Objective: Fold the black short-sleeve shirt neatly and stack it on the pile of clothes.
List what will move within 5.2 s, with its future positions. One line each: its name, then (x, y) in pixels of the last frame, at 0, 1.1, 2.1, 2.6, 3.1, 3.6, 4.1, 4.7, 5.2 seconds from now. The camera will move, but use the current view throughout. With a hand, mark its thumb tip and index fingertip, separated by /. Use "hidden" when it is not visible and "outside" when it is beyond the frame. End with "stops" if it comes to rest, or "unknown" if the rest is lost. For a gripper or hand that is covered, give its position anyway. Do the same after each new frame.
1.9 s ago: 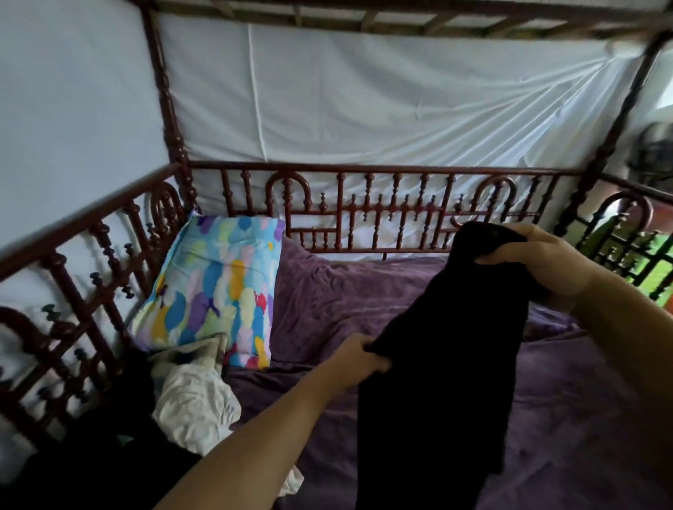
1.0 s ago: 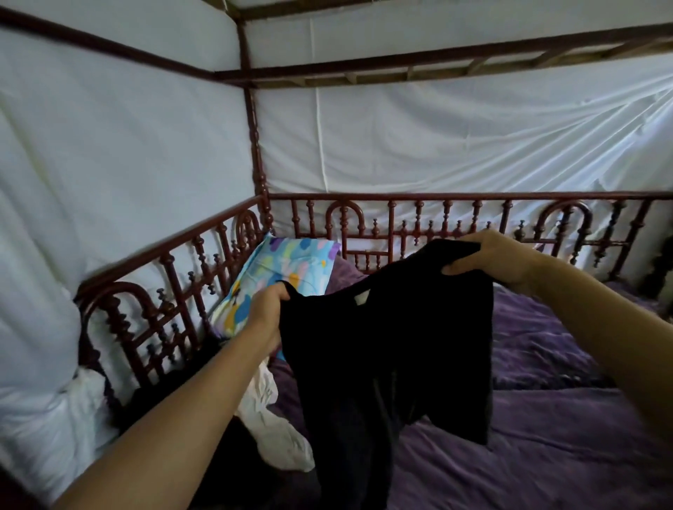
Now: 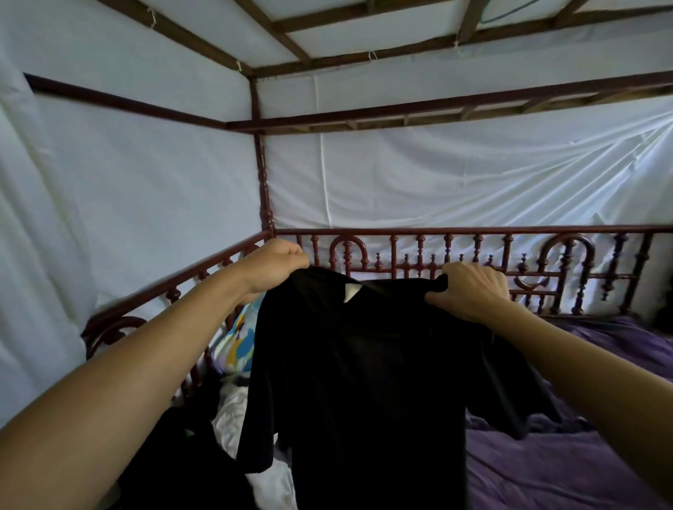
plain black T-shirt: (373, 405) (340, 376) (372, 377) (531, 473) outside outside outside outside outside
left hand: (310, 262)/(305, 269) (263, 274)/(262, 284) (344, 285)/(346, 284) (533, 353)/(540, 356) outside (542, 440)/(537, 438) (465, 455)/(452, 436) (460, 435)/(450, 423) outside
right hand: (420, 292)/(451, 288) (433, 264)/(414, 270) (438, 356)/(434, 365) outside outside outside (595, 464)/(592, 457) (601, 440)/(612, 423) outside

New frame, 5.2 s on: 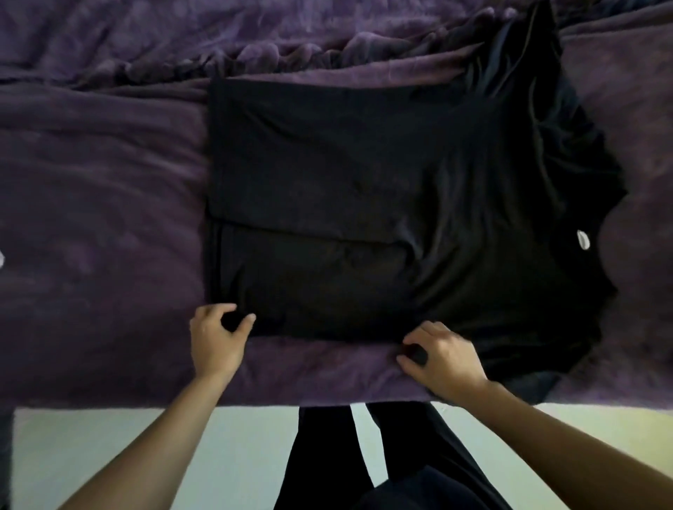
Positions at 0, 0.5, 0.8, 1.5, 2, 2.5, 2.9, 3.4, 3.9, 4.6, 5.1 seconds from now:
plain black T-shirt: (405, 216) (398, 254) (393, 265) (395, 252) (415, 181) (403, 164) (412, 162) (421, 162) (419, 167) (397, 157) (325, 162)
left hand: (249, 318)/(236, 309) (199, 346)/(205, 338) (221, 369)/(226, 356) (239, 350)/(250, 339) (198, 155)/(208, 142) (321, 121)/(325, 110) (389, 127)/(391, 95) (402, 115)/(394, 95) (436, 131)/(451, 98) (394, 194)/(402, 170) (311, 213)/(310, 191)
right hand: (401, 359)/(406, 344) (514, 393)/(501, 385) (477, 441)/(485, 449) (554, 376)/(548, 376) (614, 86)/(641, 85) (562, 16)/(558, 13) (531, 7)/outside (536, 22)/(540, 16) (569, 153)/(559, 142) (564, 120)/(567, 117) (376, 117)/(378, 112)

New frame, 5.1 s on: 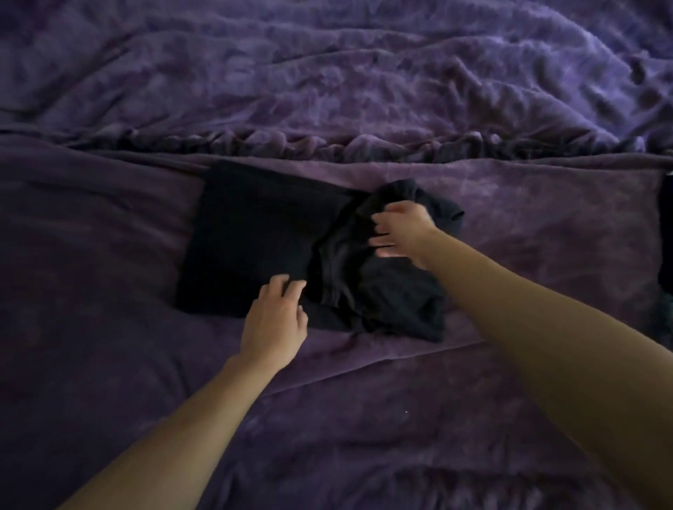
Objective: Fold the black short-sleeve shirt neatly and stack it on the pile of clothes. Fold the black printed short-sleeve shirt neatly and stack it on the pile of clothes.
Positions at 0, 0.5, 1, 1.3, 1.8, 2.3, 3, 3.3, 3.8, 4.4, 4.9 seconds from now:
plain black T-shirt: (321, 252) (325, 250) (221, 248) (229, 248) (242, 248) (405, 441) outside outside outside outside outside
left hand: (300, 305)/(302, 280) (329, 307)/(339, 277) (168, 315)/(173, 293) (158, 272)/(157, 251) (233, 238)/(234, 206) (362, 381)/(367, 342) outside outside outside outside outside
right hand: (375, 219)/(377, 212) (421, 249)/(434, 245) (212, 224)/(253, 178) (263, 248)/(278, 219) (284, 237)/(314, 207) (437, 393)/(458, 353) outside outside outside outside outside

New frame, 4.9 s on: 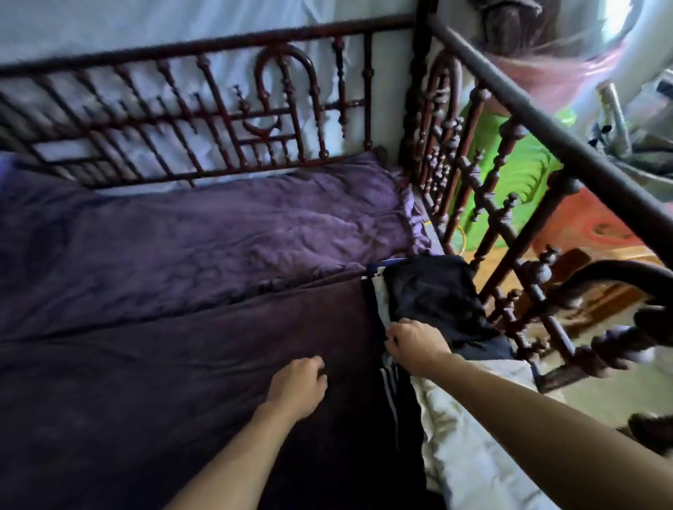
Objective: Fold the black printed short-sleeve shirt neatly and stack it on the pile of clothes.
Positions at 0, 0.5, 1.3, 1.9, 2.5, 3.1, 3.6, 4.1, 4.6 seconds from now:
left hand: (326, 370)/(324, 360) outside outside outside outside outside outside outside outside
right hand: (387, 336)/(389, 334) (43, 484)/(59, 469) outside outside outside outside outside outside unknown

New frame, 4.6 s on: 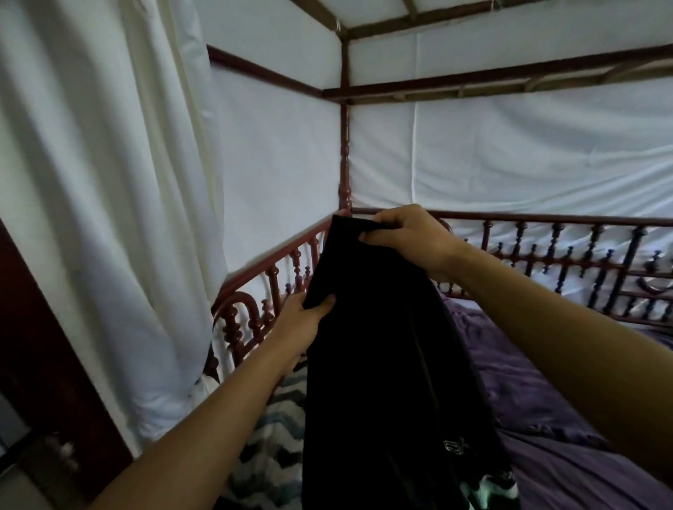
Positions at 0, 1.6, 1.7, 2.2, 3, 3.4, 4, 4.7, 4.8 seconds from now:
black printed shirt: (389, 389) (456, 393) (465, 391) (498, 437) outside outside outside outside outside
left hand: (336, 300)/(343, 303) (409, 258)/(428, 268) (413, 268)/(430, 281) (434, 308)/(447, 311) (576, 298)/(575, 312) (632, 305)/(573, 313) outside outside outside
right hand: (359, 240)/(360, 240) (511, 291)/(492, 299) (525, 261)/(506, 273) (603, 374)/(600, 302) outside outside outside outside outside

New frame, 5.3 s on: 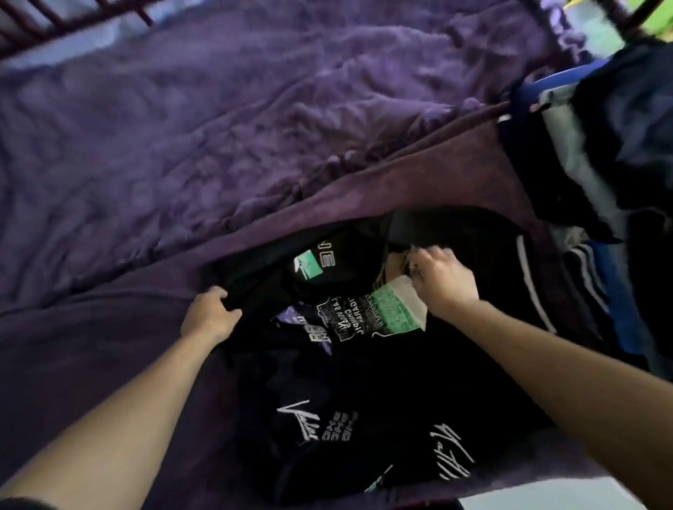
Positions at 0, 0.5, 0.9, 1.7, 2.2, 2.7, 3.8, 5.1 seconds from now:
black printed shirt: (384, 358) (361, 343) (358, 311) (378, 311) (373, 334) (359, 371) (350, 307) (361, 241)
left hand: (239, 311)/(225, 297) (213, 259)/(201, 264) (241, 251)/(223, 257) (272, 433)/(257, 422) outside/(294, 487) (230, 450)/(231, 443) (238, 406)/(246, 380) (239, 181)/(234, 175)
right hand: (417, 273)/(414, 257) (341, 219)/(343, 215) (339, 176)/(349, 151) (362, 420)/(369, 418) (453, 473)/(449, 460) (447, 441)/(462, 441) (501, 370)/(498, 361) (367, 149)/(370, 146)

